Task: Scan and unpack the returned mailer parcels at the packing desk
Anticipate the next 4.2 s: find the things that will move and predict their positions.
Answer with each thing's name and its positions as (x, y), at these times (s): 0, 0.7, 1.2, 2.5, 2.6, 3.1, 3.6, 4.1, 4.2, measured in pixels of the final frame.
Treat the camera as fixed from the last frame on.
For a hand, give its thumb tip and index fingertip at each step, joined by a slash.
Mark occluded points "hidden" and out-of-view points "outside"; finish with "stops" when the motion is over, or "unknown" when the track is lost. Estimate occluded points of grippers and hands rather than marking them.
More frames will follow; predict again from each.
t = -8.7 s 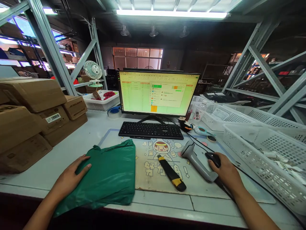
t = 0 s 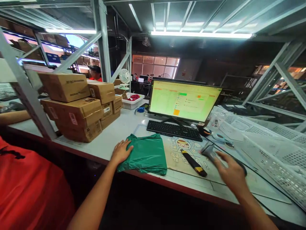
black computer mouse: (240, 167) (236, 163) stops
right hand: (213, 157)/(213, 153) (233, 161)/(234, 158) (229, 163)/(229, 158) stops

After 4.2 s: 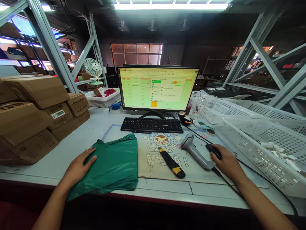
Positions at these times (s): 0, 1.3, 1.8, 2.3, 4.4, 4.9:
green plastic mailer parcel: (110, 166) (110, 166) (110, 166) (110, 166) (113, 177) (126, 162)

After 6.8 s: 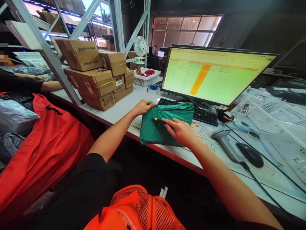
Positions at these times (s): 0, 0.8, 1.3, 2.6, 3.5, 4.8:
green plastic mailer parcel: (165, 124) (166, 129) (166, 131) (164, 140) (164, 141) (167, 137)
black and yellow utility knife: (165, 124) (202, 139) (207, 145) stops
left hand: (157, 104)/(151, 109) (167, 131)/(166, 131) (170, 139)/(167, 139) (168, 147)/(162, 147) (169, 149)/(164, 145) (178, 150)/(168, 151)
right hand: (168, 126)/(163, 120) (197, 135)/(197, 130) (161, 127)/(156, 119) (176, 135)/(170, 130) (168, 132)/(168, 125) (166, 121)/(162, 118)

